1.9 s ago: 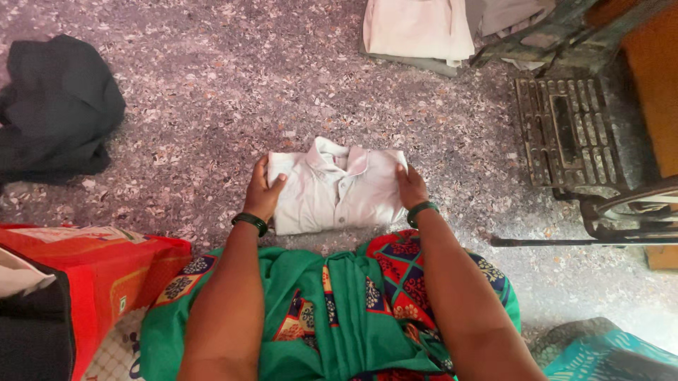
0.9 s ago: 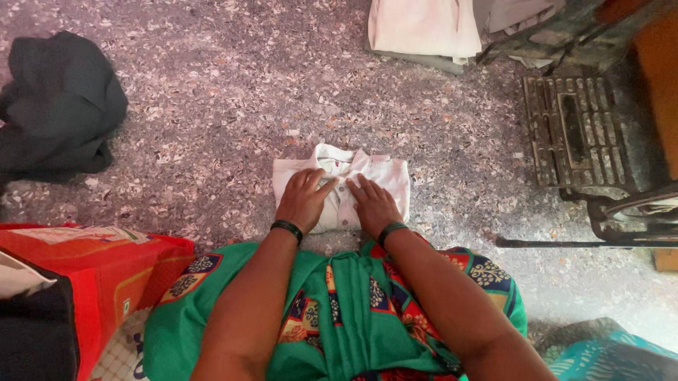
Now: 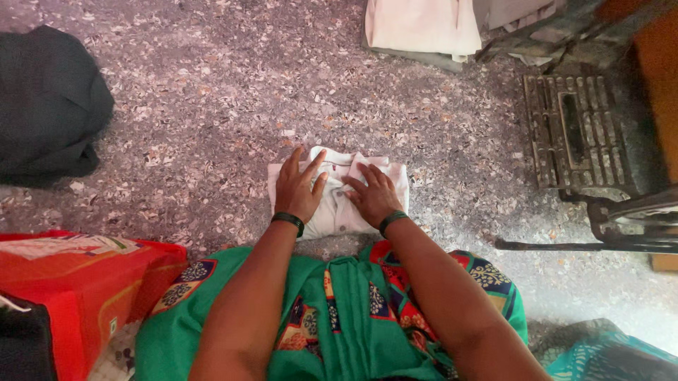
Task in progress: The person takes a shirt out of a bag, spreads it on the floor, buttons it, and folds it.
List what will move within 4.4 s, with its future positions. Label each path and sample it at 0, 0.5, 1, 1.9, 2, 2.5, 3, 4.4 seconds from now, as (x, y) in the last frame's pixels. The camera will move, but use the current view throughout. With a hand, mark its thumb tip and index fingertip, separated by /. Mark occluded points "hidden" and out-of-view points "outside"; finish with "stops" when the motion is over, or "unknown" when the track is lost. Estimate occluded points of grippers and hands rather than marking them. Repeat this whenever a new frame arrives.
left hand: (324, 175)/(322, 153) (322, 174)/(309, 151) (347, 227)/(346, 185) (340, 254)/(331, 246) (338, 254)/(330, 247) (347, 269)/(343, 254) (340, 260)/(333, 252) (334, 256)/(329, 246)
right hand: (347, 193)/(342, 175) (354, 219)/(359, 185) (355, 236)/(345, 201) outside outside (337, 365)/(309, 328) (349, 255)/(348, 249) (339, 246)/(334, 239)

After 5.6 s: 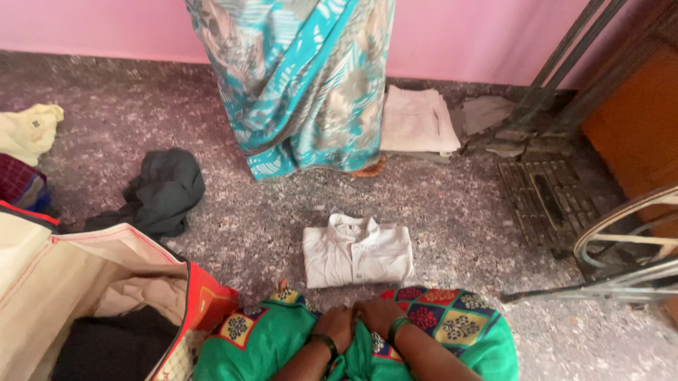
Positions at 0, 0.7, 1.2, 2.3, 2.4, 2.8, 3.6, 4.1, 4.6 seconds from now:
white collared shirt: (357, 254) (357, 254) (357, 254) (357, 260) (356, 260) (353, 269) (355, 270) (343, 289) (344, 315)
left hand: (355, 320)/(354, 316) (356, 316)/(353, 314) (355, 317)/(351, 316) (326, 262)/(299, 251) (326, 265)/(301, 256) (324, 263)/(315, 267) (308, 280)/(308, 255) (310, 302)/(304, 281) (327, 314)/(320, 295)
right hand: (359, 312)/(356, 312) (360, 310)/(359, 309) (357, 313)/(351, 307) (391, 247)/(417, 242) (391, 246)/(416, 243) (386, 262)/(398, 262) (413, 277)/(400, 250) (409, 294)/(399, 254) (364, 328)/(361, 270)

